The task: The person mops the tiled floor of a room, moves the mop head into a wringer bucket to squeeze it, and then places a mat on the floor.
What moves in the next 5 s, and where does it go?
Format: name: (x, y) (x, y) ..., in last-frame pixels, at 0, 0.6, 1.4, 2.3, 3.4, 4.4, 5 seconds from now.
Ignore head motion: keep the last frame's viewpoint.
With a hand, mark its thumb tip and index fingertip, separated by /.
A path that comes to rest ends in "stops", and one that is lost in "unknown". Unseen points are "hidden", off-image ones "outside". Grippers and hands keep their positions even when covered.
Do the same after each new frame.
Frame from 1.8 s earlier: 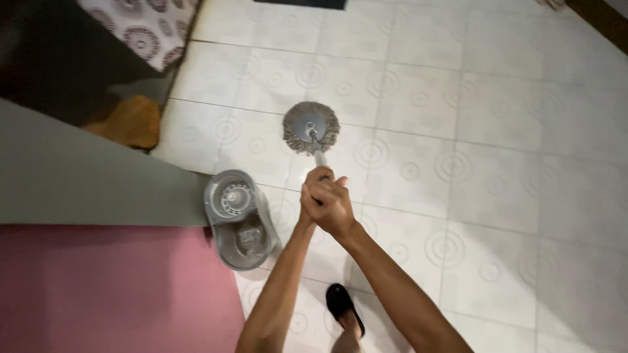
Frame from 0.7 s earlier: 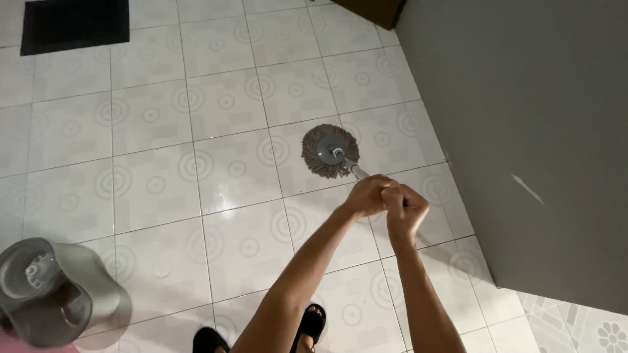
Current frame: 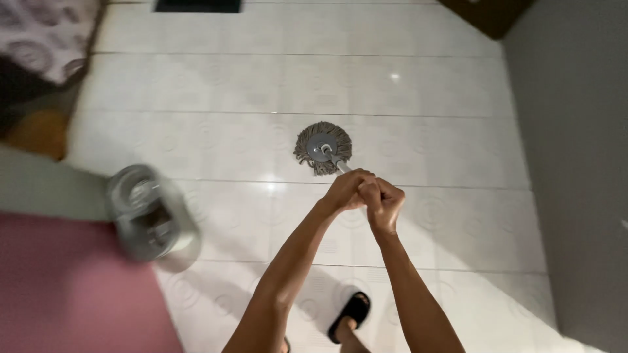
gray spin mop: (332, 157) (214, 187) (397, 179) (394, 202) (278, 226) (487, 202) (279, 338)
left hand: (369, 178)/(373, 181) (275, 214)/(268, 213) (435, 236)/(426, 233) (399, 247)/(384, 249) (326, 270)/(308, 279) (473, 272)/(460, 269) outside
right hand: (371, 184)/(368, 200) (251, 213)/(262, 230) (432, 234)/(425, 255) (360, 255)/(362, 270) (281, 301)/(297, 321) (444, 278)/(446, 295) outside

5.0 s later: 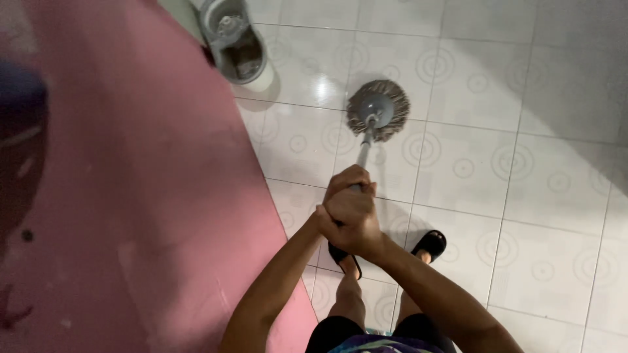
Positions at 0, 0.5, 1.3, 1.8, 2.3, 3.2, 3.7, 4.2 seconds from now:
gray spin mop: (370, 130) (329, 163) (329, 93) (334, 88) (300, 51) outside outside outside
left hand: (372, 184)/(361, 190) (336, 139)/(328, 132) (336, 73)/(329, 77) (328, 89)/(328, 91) (312, 60)/(305, 59) outside outside outside
right hand: (321, 204)/(336, 219) (323, 122)/(321, 110) (332, 127)/(332, 113) (329, 113)/(328, 107) (323, 98)/(320, 92) outside outside outside

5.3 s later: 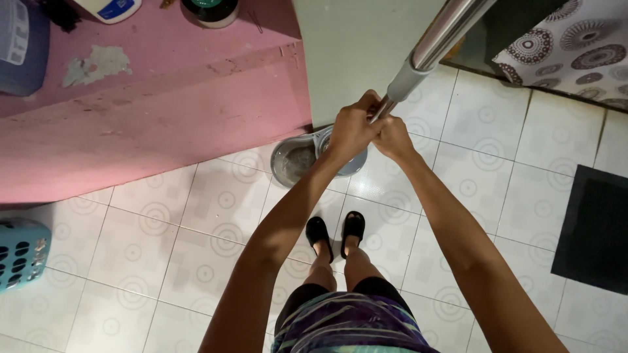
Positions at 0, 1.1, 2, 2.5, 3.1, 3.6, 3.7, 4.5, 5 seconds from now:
gray spin mop: (381, 110) (359, 96) (359, 86) (312, 92) (331, 103) (342, 110) (345, 107) (371, 90) (371, 90)
left hand: (390, 115)/(379, 107) (379, 63)/(366, 44) (376, 40)/(347, 17) (303, 43)/(279, 33) (341, 63)/(315, 38) (359, 67)/(334, 30) (365, 64)/(335, 27) (361, 86)/(324, 52) (415, 97)/(383, 77)
right hand: (369, 132)/(371, 127) (360, 87)/(360, 75) (361, 61)/(368, 41) (305, 76)/(308, 69) (322, 73)/(326, 42) (341, 79)/(347, 56) (347, 79)/(357, 55) (366, 69)/(410, 12) (413, 63)/(442, 3)

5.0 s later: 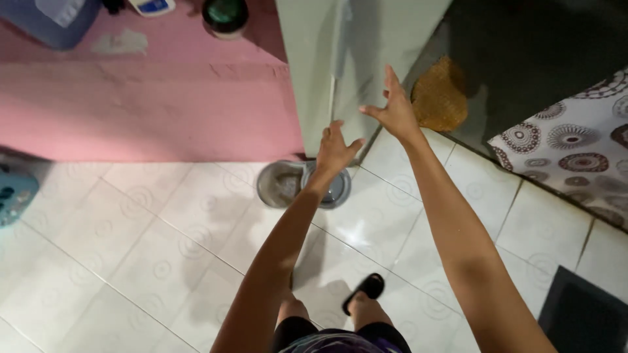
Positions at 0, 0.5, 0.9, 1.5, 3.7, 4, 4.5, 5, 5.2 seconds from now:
orange woven mat: (440, 95) (440, 95) (440, 95) (440, 95) (465, 47) (481, 51) (480, 112) (491, 95) (453, 125)
left hand: (363, 141)/(339, 119) (444, 129)/(423, 106) (485, 129)/(468, 111) (465, 114)/(455, 101) unknown
right hand: (360, 111)/(389, 66) (464, 116)/(490, 78) (530, 120)/(539, 102) (498, 112)/(499, 104) (464, 66)/(483, 54) (487, 98)/(498, 91) (524, 131)/(522, 126) (540, 130)/(537, 122) (476, 164)/(475, 160)

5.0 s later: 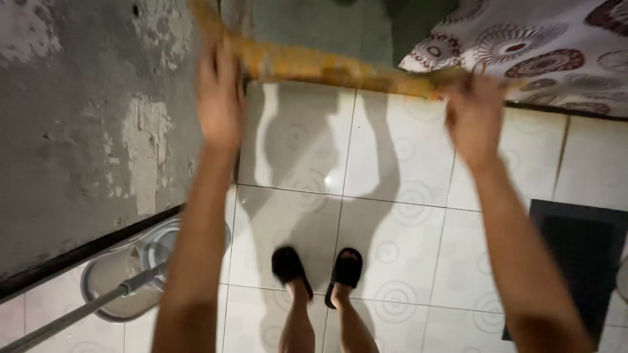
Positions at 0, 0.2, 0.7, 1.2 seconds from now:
orange woven mat: (339, 69) (327, 112) (325, 123) (312, 135)
left hand: (231, 71)/(225, 42) (256, 150)/(254, 135) (265, 175)/(266, 164) (273, 162)/(271, 149)
right hand: (451, 105)/(441, 91) (383, 161)/(380, 155) (357, 184)/(351, 173) (357, 162)/(360, 147)

